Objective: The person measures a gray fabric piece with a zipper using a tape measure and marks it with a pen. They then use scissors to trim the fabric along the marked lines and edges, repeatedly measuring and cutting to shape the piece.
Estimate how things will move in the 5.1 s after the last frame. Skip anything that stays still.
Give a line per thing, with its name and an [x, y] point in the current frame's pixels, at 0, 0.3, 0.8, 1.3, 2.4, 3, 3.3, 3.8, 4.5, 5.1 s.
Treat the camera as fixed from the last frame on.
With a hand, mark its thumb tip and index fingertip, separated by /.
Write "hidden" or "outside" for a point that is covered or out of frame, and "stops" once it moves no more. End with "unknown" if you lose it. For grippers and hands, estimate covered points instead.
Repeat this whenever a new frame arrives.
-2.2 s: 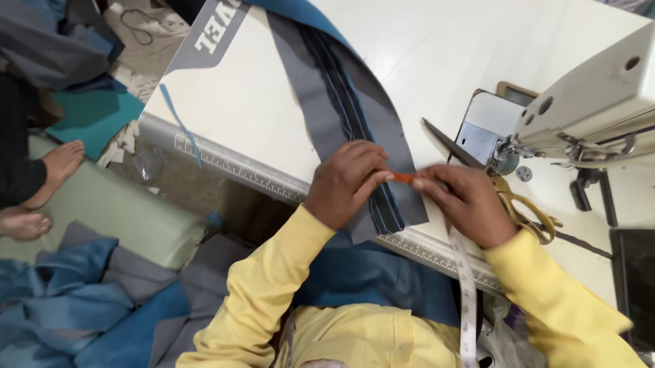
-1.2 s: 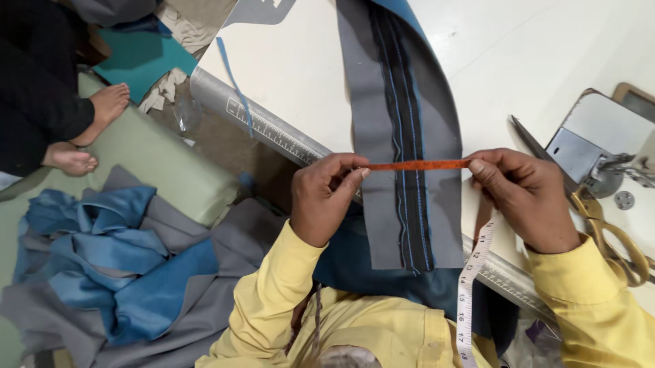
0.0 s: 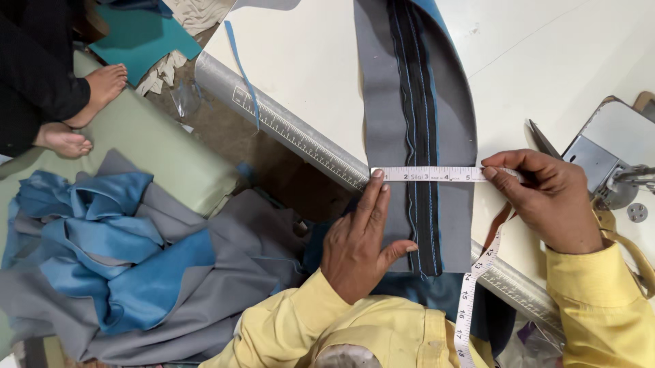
left hand: [417, 248]/[384, 184] [415, 252]/[379, 185] [417, 256]/[380, 184] [416, 254]/[381, 184] [415, 250]/[385, 183] [413, 247]/[385, 183] [413, 248]/[387, 184] [413, 248]/[385, 186] [414, 249]/[386, 185] [373, 201]/[385, 183]

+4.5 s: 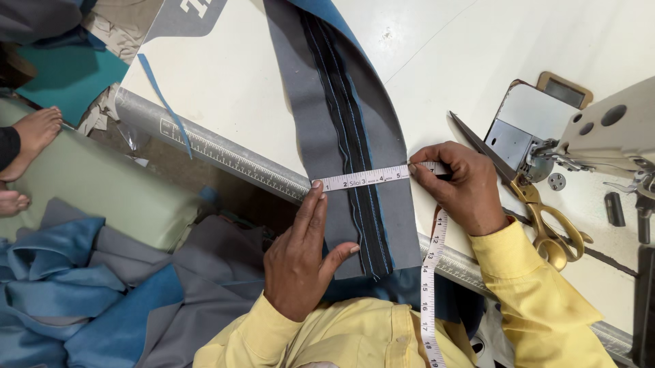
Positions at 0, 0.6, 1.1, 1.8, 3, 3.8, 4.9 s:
white and orange tape measure: [387, 175] [383, 172] [385, 172] [384, 172] [365, 120] [365, 113] [373, 113]
left hand: [358, 250]/[320, 194] [310, 211]/[317, 192] [313, 194]/[307, 171] [315, 186]/[311, 178] [304, 129]/[302, 118] [306, 132]/[295, 114] [308, 135]/[301, 128]
right hand: [415, 169]/[418, 160] [412, 165]/[415, 157] [416, 166]/[416, 158] [412, 166]/[415, 156] [388, 117]/[383, 102] [390, 109]/[387, 96] [402, 104]/[406, 91]

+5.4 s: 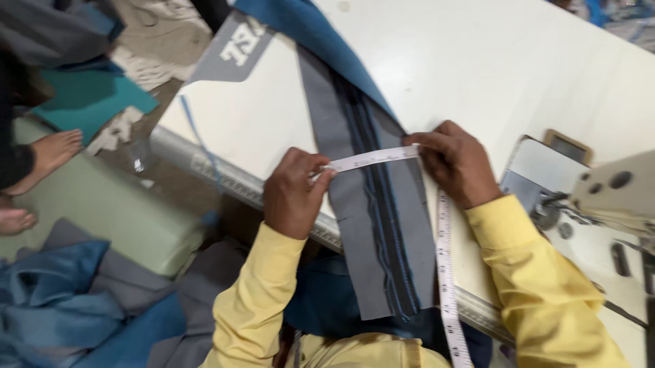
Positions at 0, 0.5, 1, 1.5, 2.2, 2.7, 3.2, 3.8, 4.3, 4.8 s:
white and orange tape measure: [395, 154] [392, 153] [392, 154] [392, 156] [375, 223] [386, 260] [385, 262] [376, 281] stops
gray and blue fabric strip with zipper: [370, 158] [370, 158] [370, 158] [370, 158] [365, 146] [352, 162] [351, 150] [356, 133] [361, 143] [365, 155]
left hand: [333, 170]/[326, 160] [331, 174]/[321, 154] [329, 174]/[323, 160] [326, 172]/[323, 162] [315, 111]/[316, 110] outside outside [376, 32]/outside [350, 37]/outside [347, 135]/[337, 103]
right hand: [424, 150]/[408, 141] [424, 151]/[408, 140] [424, 150]/[407, 140] [420, 151]/[410, 139] [374, 203]/[364, 190] [381, 236]/[374, 223] [381, 239]/[373, 230] [376, 260]/[368, 252] stops

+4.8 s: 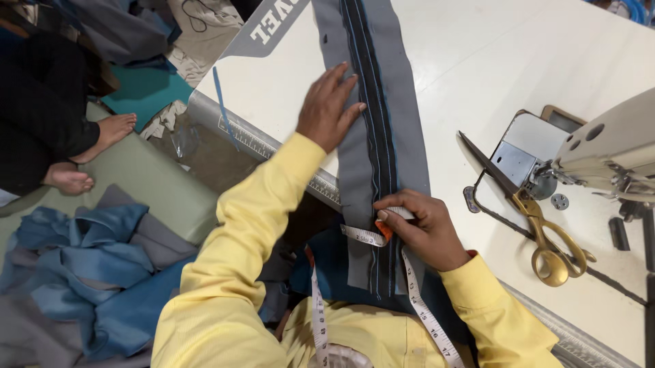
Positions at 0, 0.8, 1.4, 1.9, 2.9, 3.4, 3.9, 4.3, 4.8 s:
white and orange tape measure: [384, 234] [422, 251] [412, 151] [406, 159] [406, 158] [403, 155] [411, 157] [417, 156] [447, 185]
left hand: [364, 108]/[356, 80] [398, 264]/[406, 247] [355, 145]/[353, 143] [340, 168]/[333, 152] [378, 227]/[353, 172] [376, 227]/[350, 170] [395, 233]/[383, 163] [393, 233]/[394, 160] [394, 231]/[399, 154]
right hand: [384, 215]/[378, 207] [430, 254]/[423, 247] [435, 155]/[434, 146] [435, 156]/[434, 147] [433, 157]/[436, 148] [433, 155]/[432, 146] [435, 155]/[437, 147] [440, 155]/[442, 146] [463, 197]/[465, 182]

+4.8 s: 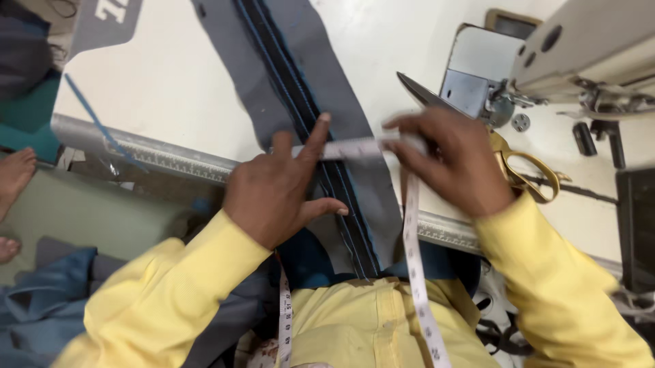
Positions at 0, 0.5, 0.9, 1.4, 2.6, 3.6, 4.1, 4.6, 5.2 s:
white and orange tape measure: [379, 146] [427, 324] stops
gray and blue fabric strip with zipper: [302, 107] [303, 123] [305, 125] [298, 116] [309, 122] [309, 121] [306, 119] stops
gold-handled scissors: [494, 146] [494, 146] [481, 146] [481, 206] [433, 265] stops
left hand: [338, 214]/[317, 125] [392, 238]/[373, 195] [400, 242]/[374, 197] [385, 225]/[376, 206] [391, 213]/[387, 199] stops
right hand: [399, 153]/[398, 135] [530, 237]/[533, 214] [518, 210]/[532, 173] [496, 268]/[493, 250] [442, 303]/[441, 316] [439, 298]/[436, 309] [445, 303]/[442, 316] [444, 305]/[436, 314] [440, 303]/[434, 317]

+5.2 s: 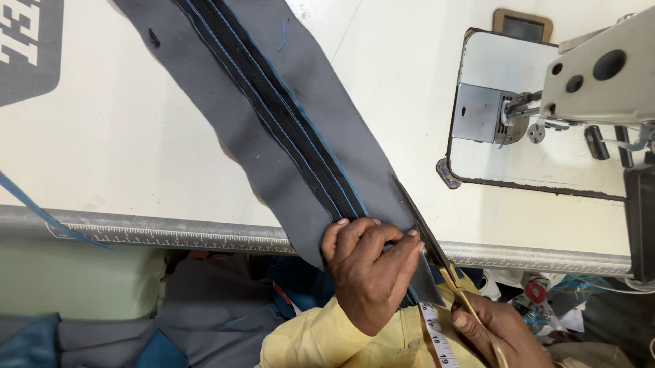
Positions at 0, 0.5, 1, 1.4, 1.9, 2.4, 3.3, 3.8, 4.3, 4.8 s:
gold-handled scissors: [449, 274] [448, 278] [449, 275] [448, 275] [452, 280] [451, 278] [445, 270] [440, 260] [436, 253] [429, 241]
right hand: [457, 309]/[448, 315] [455, 329]/[454, 328] [456, 312]/[449, 313] [457, 312]/[445, 308] [460, 322]/[459, 327] [456, 323]/[460, 332] [448, 304]/[446, 307] [448, 294]/[443, 291] [441, 294]/[448, 303] [437, 273]/[432, 278]

